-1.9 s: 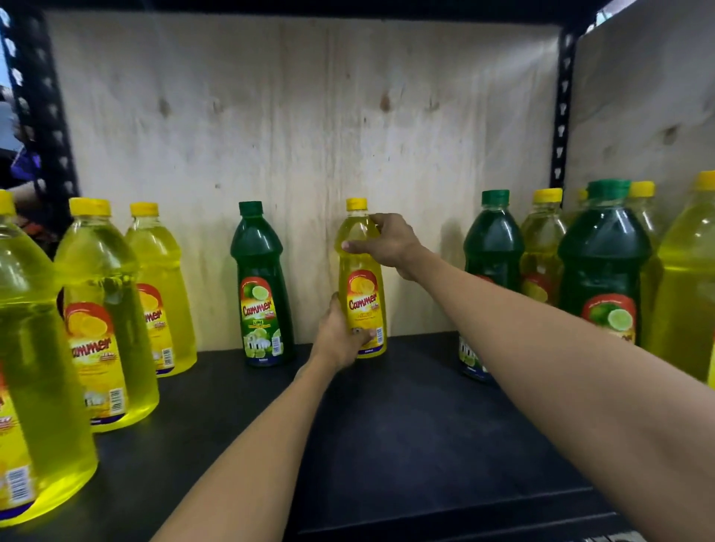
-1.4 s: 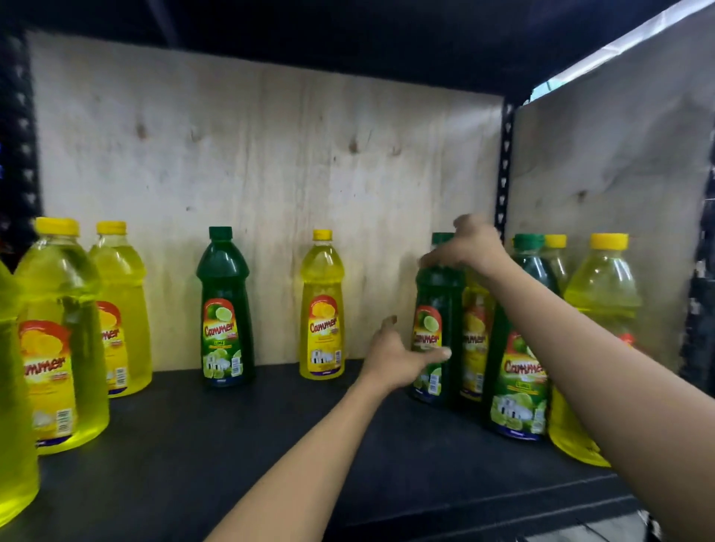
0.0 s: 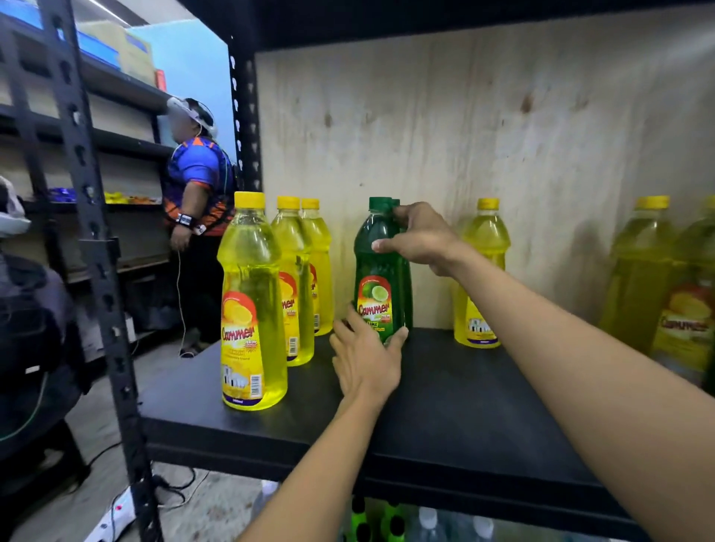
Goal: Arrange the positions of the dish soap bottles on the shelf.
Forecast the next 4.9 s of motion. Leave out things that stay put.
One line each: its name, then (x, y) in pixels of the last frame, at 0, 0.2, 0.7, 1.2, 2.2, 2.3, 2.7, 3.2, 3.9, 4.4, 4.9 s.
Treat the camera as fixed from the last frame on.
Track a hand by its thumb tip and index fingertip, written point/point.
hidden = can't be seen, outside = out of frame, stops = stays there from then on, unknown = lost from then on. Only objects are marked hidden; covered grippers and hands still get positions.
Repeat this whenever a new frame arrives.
green dish soap bottle: (381, 279) (380, 281) (412, 297) stops
green dish soap bottle: outside outside outside outside (379, 313) (377, 314) (372, 311) stops
yellow dish soap bottle: outside outside outside outside outside outside outside outside (661, 320) (502, 296) (498, 291)
left hand: (404, 326)/(347, 304) (404, 329)/(343, 304) (714, 394)/(646, 331) outside (398, 381)/(363, 339) (400, 378)/(362, 336) (392, 386)/(324, 307) outside (662, 385)/(601, 336) (505, 342)/(480, 314) (509, 344)/(465, 284)
right hand: (371, 246)/(376, 224) (381, 259)/(388, 231) outside outside (350, 260)/(385, 230) (352, 259)/(392, 222) (361, 261)/(400, 215) outside (641, 267)/(700, 221) (481, 253)/(512, 226) (565, 266)/(578, 215)

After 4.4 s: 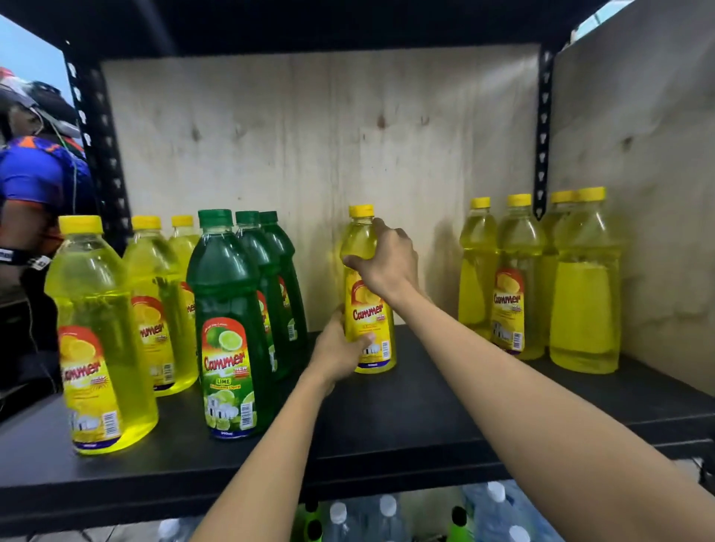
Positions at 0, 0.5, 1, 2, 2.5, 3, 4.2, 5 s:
yellow dish soap bottle: (587, 284) (587, 284) (597, 285) (471, 307) (406, 313) (375, 314) stops
yellow dish soap bottle: (517, 279) (517, 279) (517, 279) (517, 279) (517, 279) (517, 279) (511, 276) (445, 270)
left hand: (376, 334)/(357, 311) (372, 336)/(330, 287) (539, 354)/(526, 319) (479, 355)/(470, 314) (434, 385)/(386, 330) (387, 391)/(361, 339) (539, 343)/(494, 320) (456, 316)/(415, 303)
right hand: (343, 256)/(370, 230) (408, 262)/(417, 217) (565, 237)/(607, 214) (474, 290)/(450, 235) (387, 290)/(409, 249) (347, 286)/(392, 242) (501, 270)/(521, 230) (473, 248)/(466, 236)

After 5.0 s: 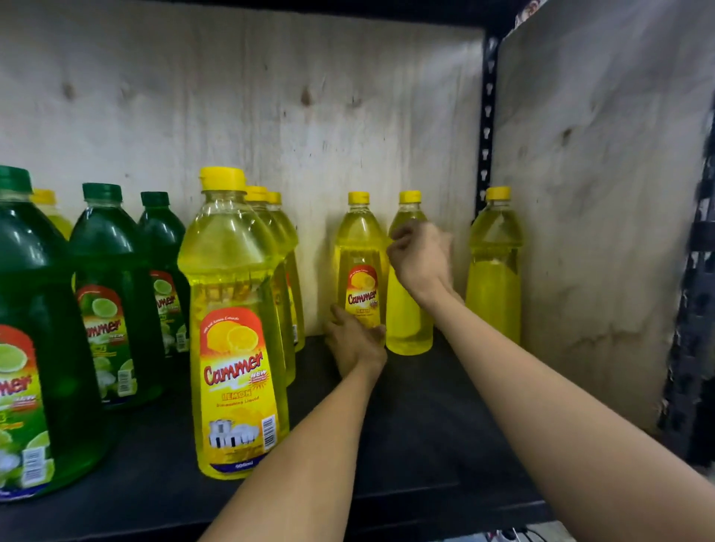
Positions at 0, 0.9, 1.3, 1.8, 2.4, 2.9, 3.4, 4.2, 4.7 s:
yellow dish soap bottle: (409, 276) (417, 286) (419, 291) (395, 286) (381, 286) stops
yellow dish soap bottle: (494, 272) (494, 272) (494, 272) (494, 272) (494, 272) (500, 277) (505, 320) (431, 327) (421, 332)
left hand: (382, 327)/(337, 310) (385, 304)/(385, 290) (399, 305)/(406, 307) (412, 353)/(361, 305) (403, 347)/(335, 287) (463, 341)/(472, 307) (495, 376)/(481, 352) (460, 418)/(390, 350) (444, 430)/(375, 352)
right hand: (399, 248)/(393, 234) (419, 288)/(410, 267) (399, 286)/(427, 255) (405, 288)/(400, 268) (395, 285)/(396, 268) (465, 269)/(513, 257) (500, 307)/(467, 281) (438, 320)/(425, 280) (430, 321)/(414, 284)

